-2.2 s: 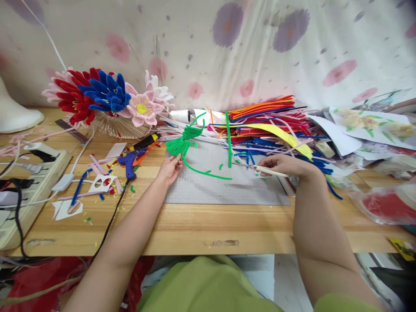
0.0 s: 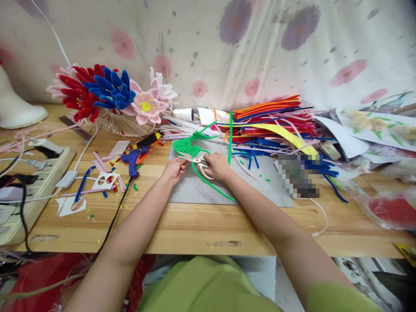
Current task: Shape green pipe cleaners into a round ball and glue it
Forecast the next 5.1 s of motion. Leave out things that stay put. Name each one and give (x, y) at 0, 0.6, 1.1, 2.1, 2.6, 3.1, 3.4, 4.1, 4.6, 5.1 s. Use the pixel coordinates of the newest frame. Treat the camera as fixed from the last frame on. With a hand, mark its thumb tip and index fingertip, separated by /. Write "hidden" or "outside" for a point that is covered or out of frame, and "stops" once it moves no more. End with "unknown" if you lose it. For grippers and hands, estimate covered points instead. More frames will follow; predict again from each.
green pipe cleaner disc: (187, 146) (186, 147) (186, 149) (186, 143) (190, 146) (190, 144) (191, 144) (191, 142) (195, 150) (192, 148)
white-handled scissors: (198, 161) (244, 159) (249, 161) (258, 160) stops
straight green pipe cleaners: (231, 139) (231, 139) (231, 139) (236, 135) (239, 135) stops
left hand: (189, 157)/(187, 159) (190, 157)/(188, 161) (192, 167)/(187, 164) (185, 154)/(180, 149) (186, 162)/(177, 152) (180, 156)/(179, 159) (190, 159)/(185, 162) (191, 160)/(185, 163) (187, 151)/(186, 155) (193, 156)/(188, 158)
right hand: (200, 167)/(203, 162) (240, 158)/(245, 155) (249, 160)/(257, 157) (234, 143)/(237, 143) (236, 143)/(238, 142) (200, 152)/(205, 158) (197, 160)/(201, 163) (200, 160)/(198, 158) (197, 167)/(194, 167) (188, 170)/(188, 167)

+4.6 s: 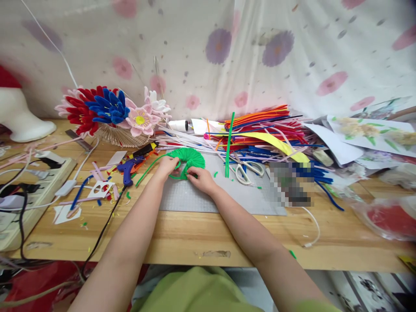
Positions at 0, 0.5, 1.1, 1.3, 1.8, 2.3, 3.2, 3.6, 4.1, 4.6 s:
green pipe cleaner disc: (187, 159) (184, 157) (183, 161) (185, 160) (189, 156) (186, 157) (186, 155) (179, 152) (185, 147) (188, 154)
left hand: (180, 160)/(179, 164) (184, 165)/(180, 167) (181, 165)/(178, 167) (182, 165)/(178, 168) (183, 165)/(180, 168) (188, 165)/(183, 167) (187, 157)/(188, 159) (184, 157)/(183, 158) (187, 159)/(187, 164) (192, 165)/(187, 169)
right hand: (188, 175)/(186, 175) (180, 178)/(180, 176) (195, 160)/(198, 156) (199, 155)/(204, 151) (199, 158)/(203, 149) (196, 158)/(199, 146) (187, 172)/(189, 177) (187, 178)/(191, 182) (192, 151)/(195, 145) (192, 156)/(193, 151)

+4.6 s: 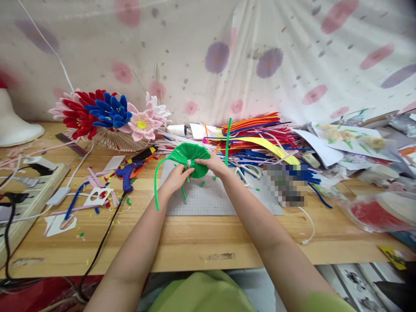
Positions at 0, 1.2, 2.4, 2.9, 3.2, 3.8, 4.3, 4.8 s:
green pipe cleaner disc: (190, 159) (182, 153) (189, 161) (188, 161) (188, 161) (188, 161) (189, 162) (188, 165)
left hand: (194, 170)/(189, 173) (186, 161)/(187, 163) (189, 166)/(188, 170) (188, 164)/(188, 162) stops
right hand: (195, 161)/(195, 155) (193, 177)/(195, 179) (192, 167)/(196, 155) (191, 164)/(197, 150) (190, 165)/(197, 153) (192, 161)/(200, 158) (192, 163)/(200, 159) (189, 165)/(192, 162)

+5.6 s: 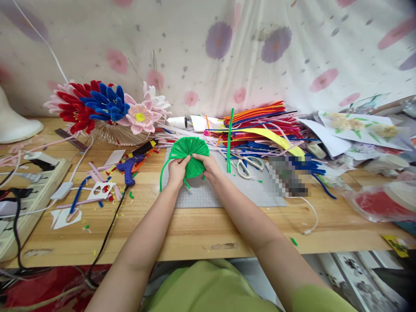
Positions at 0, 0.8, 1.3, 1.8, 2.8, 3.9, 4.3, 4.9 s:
green pipe cleaner disc: (190, 155) (187, 153) (187, 149) (195, 152) (198, 148) (206, 148) (203, 160) (200, 162)
left hand: (191, 156)/(190, 159) (187, 151)/(189, 155) (189, 151)/(192, 155) (183, 158)/(180, 163) (194, 162)/(189, 159) (194, 158)/(191, 161) (190, 162)/(186, 165) (191, 158)/(187, 159)
right hand: (192, 156)/(195, 152) (191, 159)/(193, 154) (187, 167)/(190, 163) (196, 165)/(200, 163) (194, 163)/(197, 160) (197, 158)/(197, 156) (204, 157)/(204, 151) (201, 160)/(207, 157)

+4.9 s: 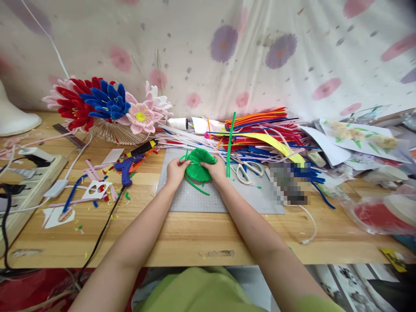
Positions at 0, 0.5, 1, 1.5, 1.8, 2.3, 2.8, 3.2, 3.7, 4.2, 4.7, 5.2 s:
green pipe cleaner disc: (200, 165) (196, 171) (198, 178) (199, 177) (198, 177) (200, 178) (198, 178) (199, 178) (200, 182) (201, 186) (200, 183) (199, 182)
left hand: (190, 161)/(187, 161) (188, 160)/(185, 159) (192, 165)/(190, 164) (195, 165)/(196, 164) (201, 166)/(194, 168) (202, 160)/(194, 165) (200, 160)/(196, 164) (198, 160)/(196, 161) (197, 164)/(197, 164) (197, 168)/(200, 167) (198, 166)/(197, 167) (195, 168)/(195, 168)
right hand: (200, 162)/(207, 160) (203, 165)/(202, 152) (198, 179)/(194, 165) (198, 179)/(198, 165) (198, 178)/(198, 164) (200, 159)/(202, 160) (204, 157)/(206, 161) (200, 168)/(204, 164) (203, 173)/(201, 165) (198, 200)/(198, 165) (201, 191)/(197, 184) (205, 185)/(199, 182)

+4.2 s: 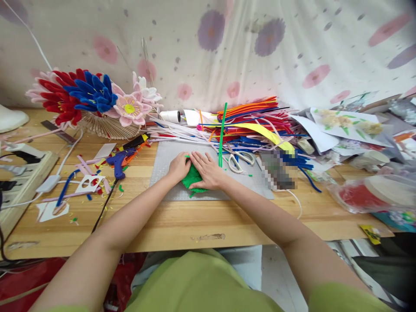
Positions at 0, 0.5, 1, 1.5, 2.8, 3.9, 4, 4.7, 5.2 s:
green pipe cleaner disc: (193, 176) (192, 174) (192, 172) (195, 174) (193, 171) (192, 167) (192, 167) (191, 172) (191, 173)
left hand: (190, 159)/(193, 158) (190, 157)/(190, 158) (188, 159)/(188, 159) (190, 159)/(190, 159) (189, 156)/(187, 156) (188, 152)/(184, 152) (188, 153)/(183, 152) (190, 156)/(187, 156) (190, 163)/(189, 160)
right hand: (190, 189)/(190, 156) (193, 181)/(190, 175) (197, 175)/(191, 173) (196, 187)/(192, 172) (195, 180)/(193, 162) (191, 165)/(193, 158) stops

